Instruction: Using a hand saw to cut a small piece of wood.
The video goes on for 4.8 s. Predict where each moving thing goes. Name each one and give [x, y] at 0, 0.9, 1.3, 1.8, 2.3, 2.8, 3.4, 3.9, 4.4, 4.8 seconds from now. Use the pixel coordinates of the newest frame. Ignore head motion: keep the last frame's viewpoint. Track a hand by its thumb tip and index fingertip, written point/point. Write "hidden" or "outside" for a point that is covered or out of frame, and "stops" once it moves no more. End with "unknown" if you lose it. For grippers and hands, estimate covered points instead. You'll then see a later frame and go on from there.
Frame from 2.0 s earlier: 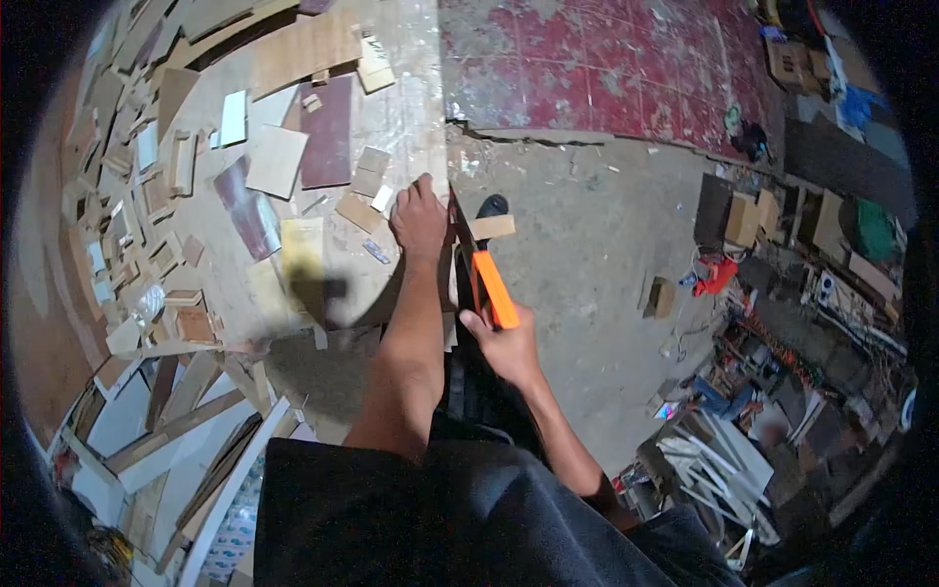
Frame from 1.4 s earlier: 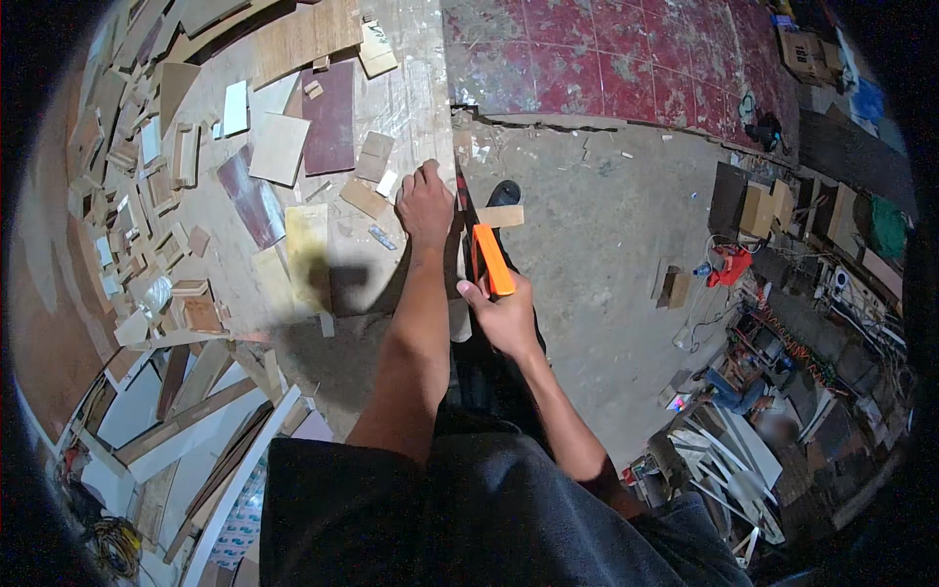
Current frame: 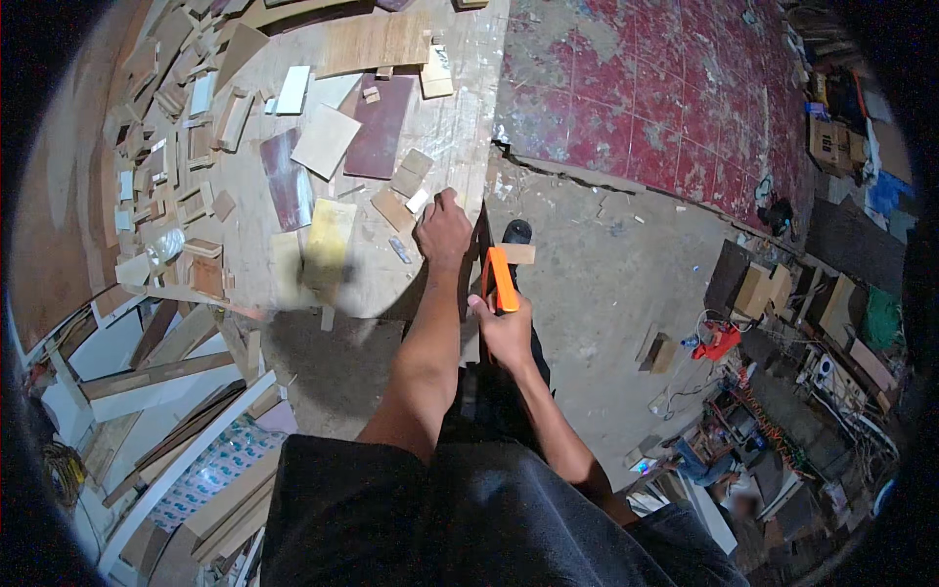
hand saw with orange handle: [493, 252] [499, 221] [503, 211] [508, 213] [503, 214] stops
small light wood strip: [509, 254] [515, 217] [519, 210] [526, 214] [479, 211] [476, 209] [477, 208] [481, 209] [485, 212] [519, 211]
left hand: [452, 204]/[449, 194] [465, 168]/[463, 158] [466, 158]/[458, 151] [480, 171]/[477, 159] [437, 208]/[423, 193] [424, 222]/[415, 213] [422, 218]/[418, 218] [426, 210]/[421, 212] [462, 182]/[457, 177] [475, 172]/[476, 151]
right hand: [471, 298]/[489, 311] [477, 263]/[494, 281] [481, 250]/[499, 267] [492, 253]/[508, 271] [485, 254]/[497, 268] [482, 250]/[491, 261] [478, 249]/[490, 258] [477, 248]/[493, 258] [480, 250]/[494, 258] [477, 256]/[489, 270]

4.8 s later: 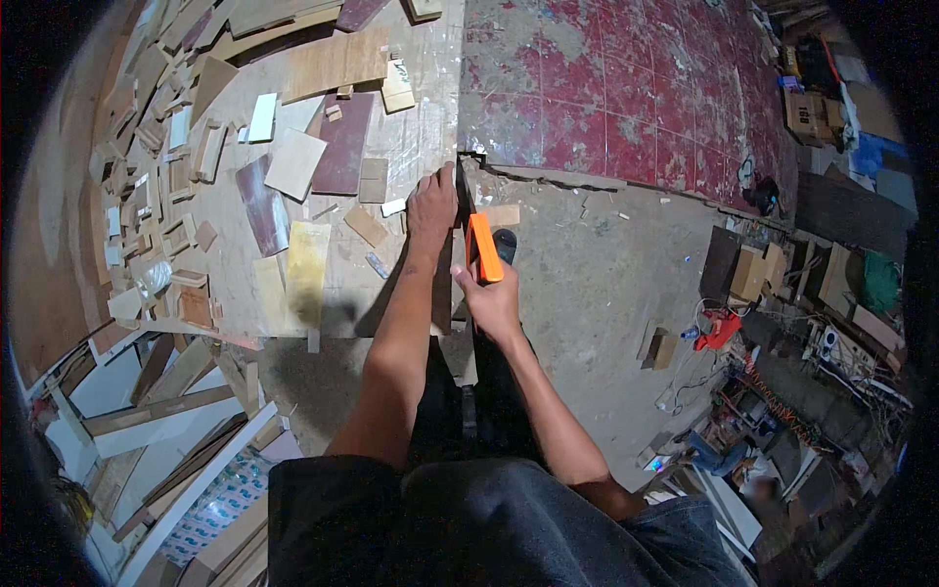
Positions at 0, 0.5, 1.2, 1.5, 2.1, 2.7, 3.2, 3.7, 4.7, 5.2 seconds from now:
hand saw with orange handle: [474, 220] [473, 221] [474, 210] [473, 218] [478, 223] [475, 216] [481, 239] [480, 240] [469, 214] [482, 251]
left hand: [450, 182]/[449, 161] [445, 181]/[440, 159] [443, 182]/[441, 162] [439, 183]/[434, 165] [443, 185]/[439, 168] [449, 189]/[442, 168] [442, 187]/[439, 168] stops
right hand: [455, 264]/[468, 277] [453, 270]/[473, 283] [462, 251]/[487, 266] [463, 258]/[486, 274] [467, 269]/[489, 285] [472, 255]/[497, 272] [472, 282]/[494, 304] [465, 291]/[487, 309] [448, 254]/[464, 269] [460, 307]/[486, 326]

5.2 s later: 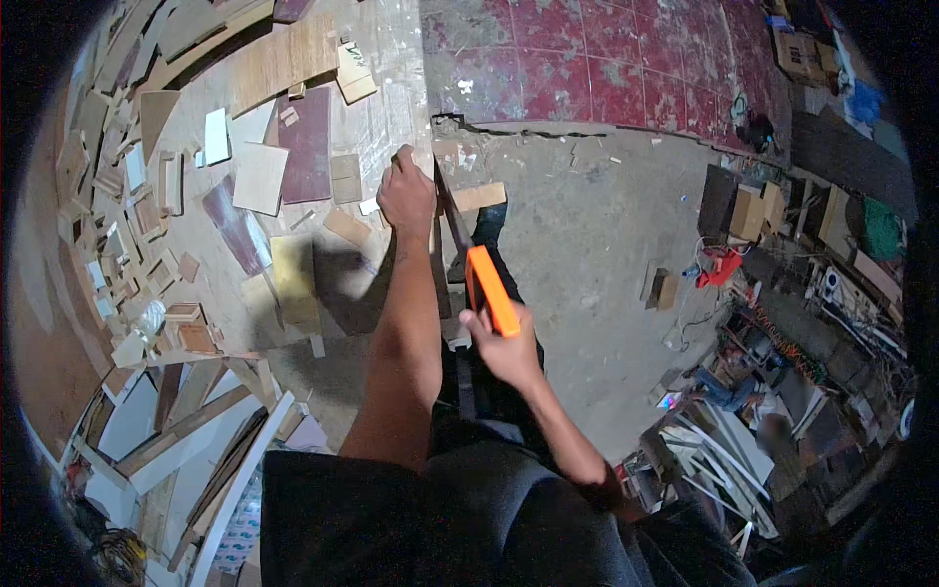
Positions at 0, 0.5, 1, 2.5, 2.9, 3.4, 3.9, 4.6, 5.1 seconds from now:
hand saw with orange handle: [471, 249] [458, 214] [456, 218] [464, 247] [460, 243] [461, 246] [455, 249] [457, 250] [448, 242]
right hand: [457, 312]/[485, 328] [443, 260]/[460, 276] [445, 283]/[472, 302] [441, 304]/[467, 322] [435, 302]/[454, 295] [452, 305]/[466, 317] [450, 301]/[466, 312] [451, 304]/[459, 314] [454, 292]/[460, 288]

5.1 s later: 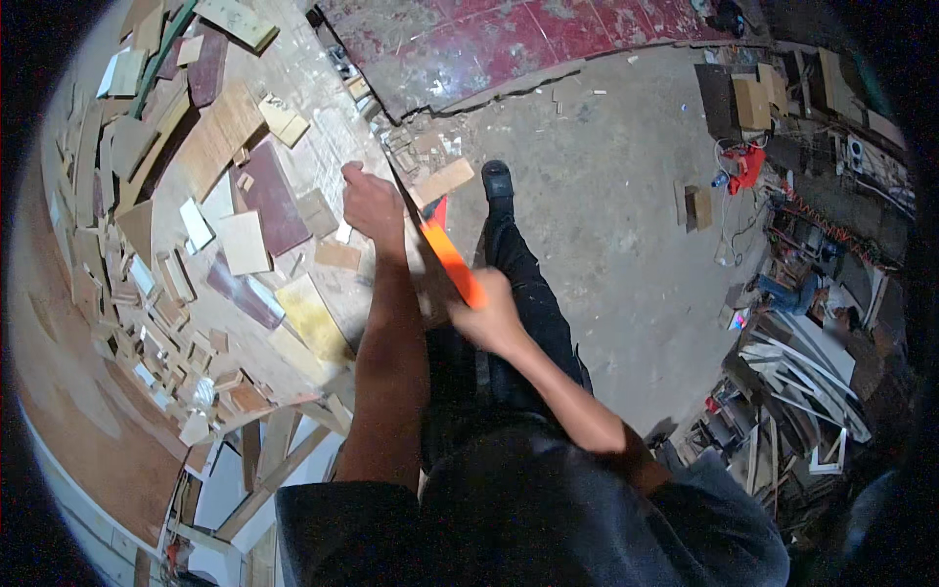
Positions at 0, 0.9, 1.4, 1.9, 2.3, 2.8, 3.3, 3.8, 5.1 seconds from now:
hand saw with orange handle: [427, 227] [431, 205] [418, 196] [421, 170] [414, 164] [425, 205] [509, 187] [487, 165] [497, 140]
small light wood strip: [439, 182] [453, 190] [454, 174] [457, 174] [459, 175] [451, 178] [440, 185] stops
right hand: [450, 275]/[455, 269] [445, 267]/[459, 273] [430, 247]/[454, 253] [384, 164]/[413, 170] [366, 128]/[395, 151] [436, 258]/[446, 251] [484, 252]/[501, 255] [469, 161]/[471, 170] [477, 129]/[492, 154]

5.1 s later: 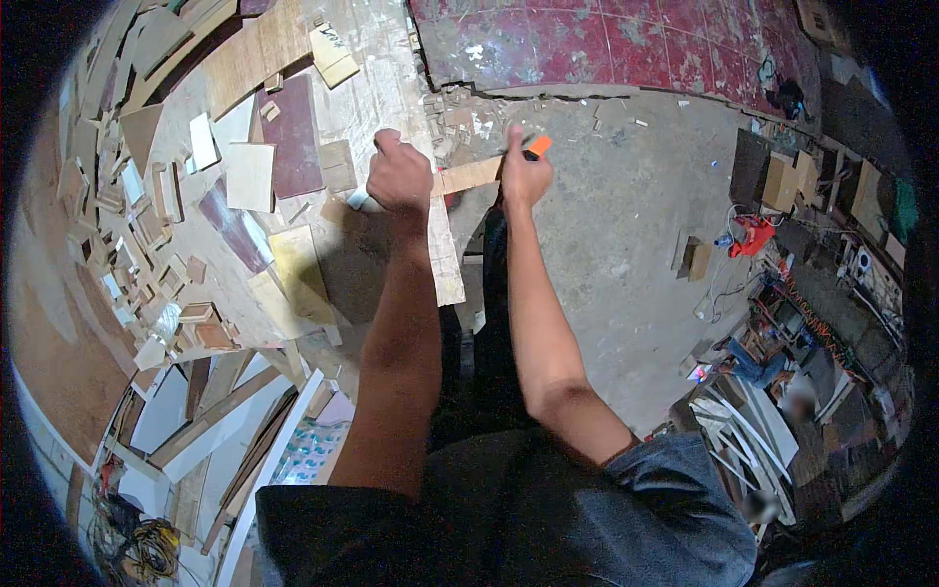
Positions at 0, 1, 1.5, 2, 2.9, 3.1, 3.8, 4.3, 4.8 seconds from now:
hand saw with orange handle: [534, 147] [359, 17] [354, 8] [342, 10] [337, 23] stops
left hand: [397, 145]/[391, 137] [408, 155]/[404, 151] [402, 151]/[396, 145] [400, 146]/[395, 140] [406, 144]/[400, 140] [407, 147]/[400, 144] stops
right hand: [518, 129]/[522, 157] [372, 119]/[376, 97] [362, 100]/[363, 90] [350, 105]/[354, 87] [480, 129]/[493, 150] [484, 133]/[492, 151] [482, 139]/[488, 154] [481, 140]/[484, 152] [479, 146]/[483, 157]

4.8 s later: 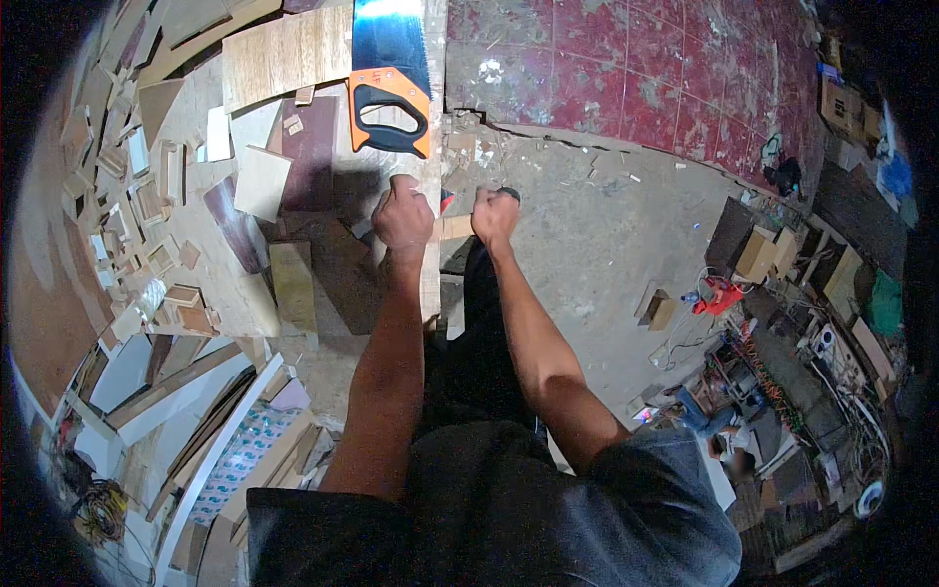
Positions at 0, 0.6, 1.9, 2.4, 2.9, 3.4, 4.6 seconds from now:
hand saw with orange handle: [390, 62] [390, 62] [390, 62] [390, 62] [390, 62] [390, 62] [490, 223]
small light wood strip: [455, 226] [449, 224] [507, 297] [437, 346] [332, 373] [327, 421] [354, 422]
short light wood offcut: hidden hidden hidden [373, 325] [401, 234] [380, 204] [380, 204]
left hand: [420, 190]/[415, 180] [416, 192]/[411, 182] [410, 204]/[403, 203] [422, 373]/[419, 343] [328, 373]/[336, 362] [343, 426]/[337, 411] [368, 428]/[343, 397]
right hand: [484, 189]/[485, 198] [459, 180]/[464, 198] [545, 250]/[535, 289] [466, 299]/[465, 331] [413, 236]/[415, 241] [396, 170]/[400, 135] [487, 206]/[501, 199]

